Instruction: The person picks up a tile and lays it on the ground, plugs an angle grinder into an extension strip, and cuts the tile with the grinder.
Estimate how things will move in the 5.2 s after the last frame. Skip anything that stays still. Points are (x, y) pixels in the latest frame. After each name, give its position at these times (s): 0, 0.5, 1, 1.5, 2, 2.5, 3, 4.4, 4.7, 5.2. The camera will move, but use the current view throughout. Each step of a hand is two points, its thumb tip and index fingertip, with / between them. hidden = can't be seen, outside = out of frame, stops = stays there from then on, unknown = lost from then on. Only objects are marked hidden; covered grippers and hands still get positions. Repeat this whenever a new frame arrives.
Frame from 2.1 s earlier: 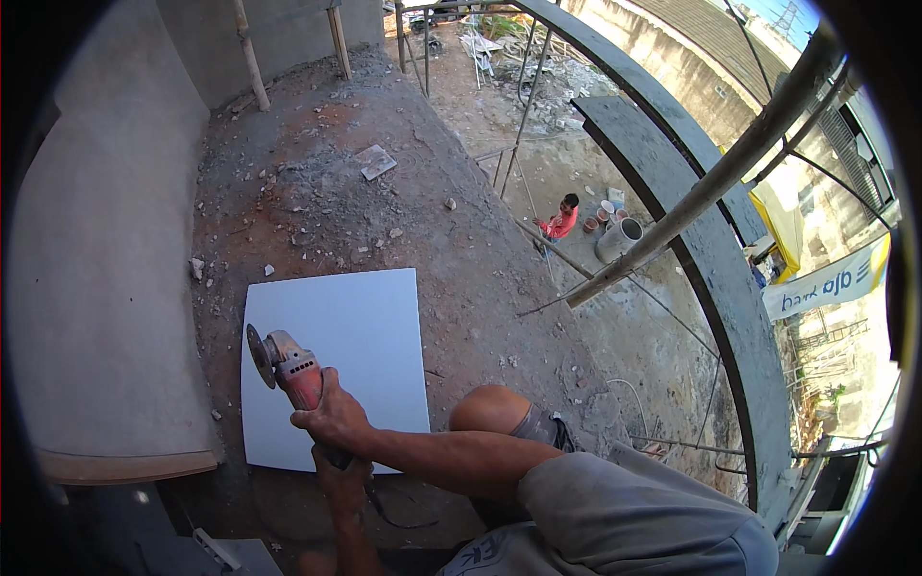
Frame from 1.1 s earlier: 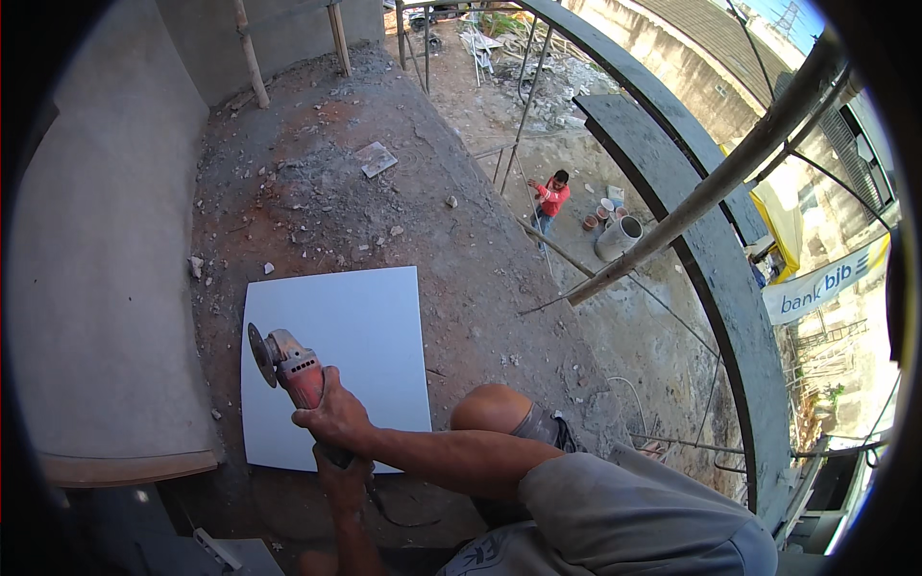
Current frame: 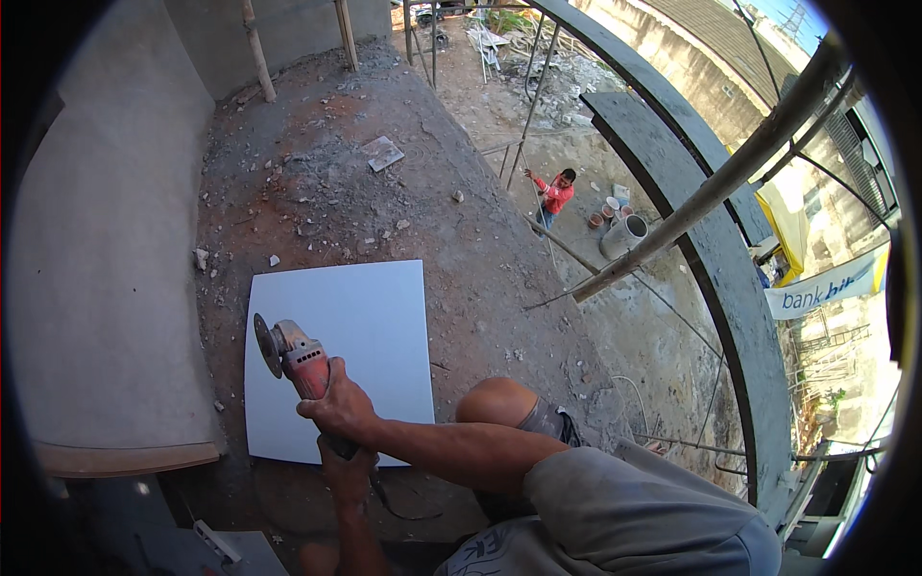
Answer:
right hand: (306, 406)/(331, 374) (307, 407)/(330, 375) (307, 405)/(332, 374) (300, 409)/(329, 388) (300, 407)/(326, 383) (300, 405)/(327, 379) (300, 405)/(327, 381) (307, 400)/(318, 383) (313, 384)/(319, 380) (313, 378)/(321, 382)

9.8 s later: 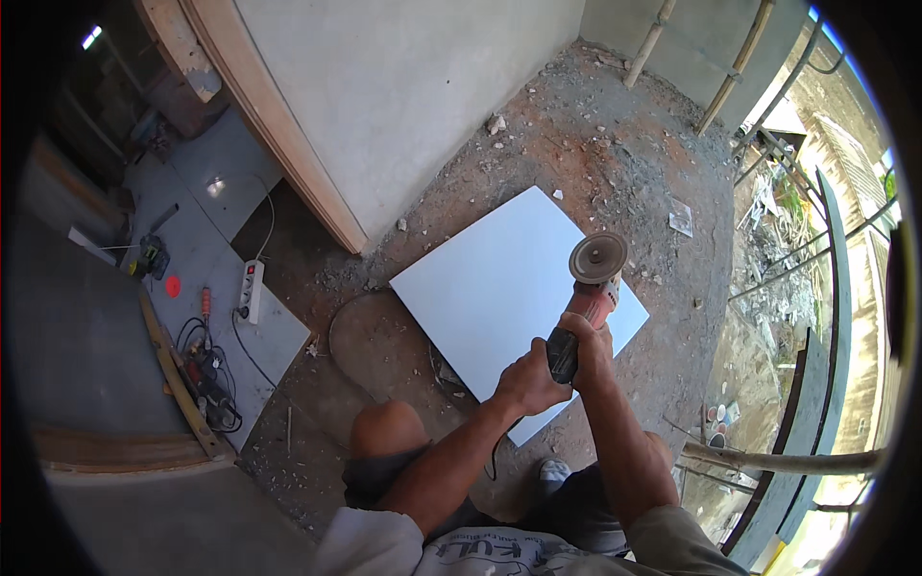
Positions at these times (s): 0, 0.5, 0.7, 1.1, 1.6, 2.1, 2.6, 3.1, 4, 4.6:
red and black angle grinder: (583, 310) (581, 309) (580, 311) (572, 300) (572, 302) (573, 304) (558, 298) (558, 301) (551, 305) (575, 303)
left hand: (566, 391)/(538, 355) (566, 391)/(537, 356) (563, 389)/(543, 359) (546, 372)/(554, 350) (546, 377)/(545, 338) (557, 363)/(553, 338) (545, 351)/(545, 329) (551, 347)/(552, 333) (534, 371)/(547, 360) (565, 370)/(567, 356)
right hand: (567, 319)/(568, 319) (564, 318)/(567, 320) (559, 317)/(565, 322) (547, 310)/(564, 321) (548, 315)/(573, 324) (558, 318)/(568, 322) (559, 310)/(582, 296) (561, 306)/(573, 299) (583, 303)/(541, 309) (612, 299)/(566, 290)

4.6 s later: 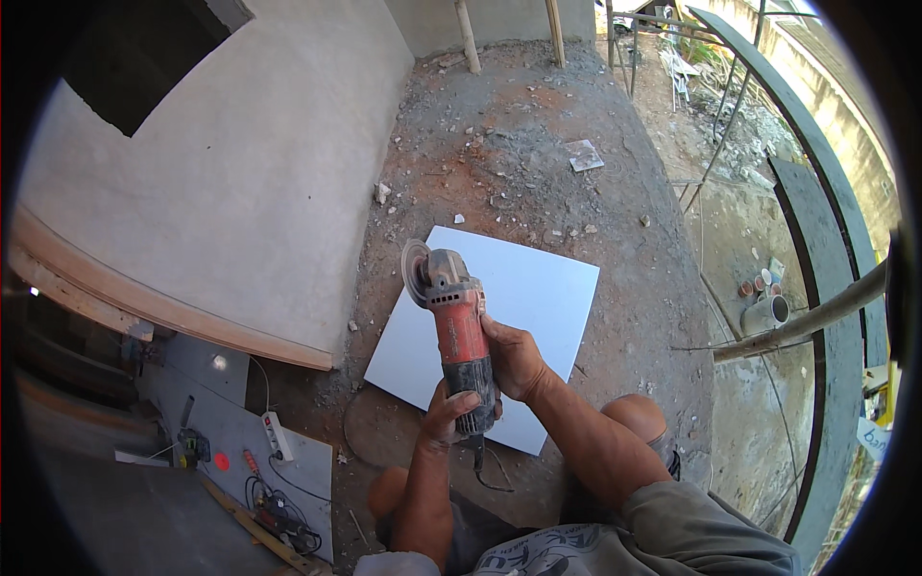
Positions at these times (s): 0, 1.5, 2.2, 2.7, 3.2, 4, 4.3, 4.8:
red and black angle grinder: (460, 333) (483, 315) (486, 319) (559, 299) (606, 307) (621, 331) (626, 342) (622, 344)
left hand: (472, 396)/(488, 376) (493, 379)/(507, 367) (511, 373)/(506, 363) (607, 377)/(563, 348) (569, 463)/(555, 474) (524, 467)/(533, 475) (519, 435)/(526, 436) (519, 434)/(528, 438)
right hand: (489, 309)/(453, 324) (514, 295)/(479, 310) (494, 305)/(487, 327) (546, 310)/(556, 309) (594, 318)/(601, 308) (621, 351)/(629, 320) (631, 360)/(633, 328) (630, 360)/(630, 331)

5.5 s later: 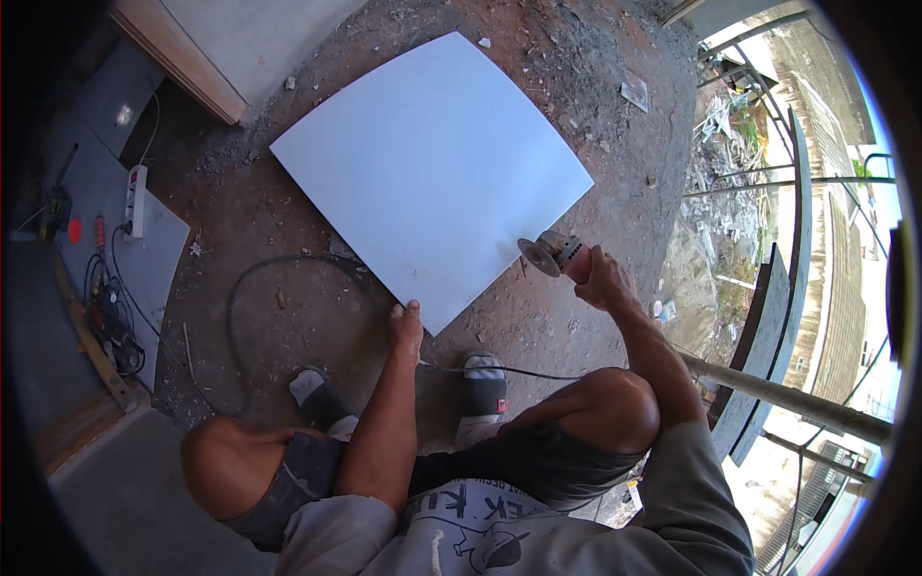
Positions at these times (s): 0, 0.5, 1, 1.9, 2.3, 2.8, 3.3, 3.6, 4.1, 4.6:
red and black angle grinder: (582, 268) (580, 267) (580, 267) (580, 269) (580, 269) (578, 267) (575, 262) (573, 259) stops

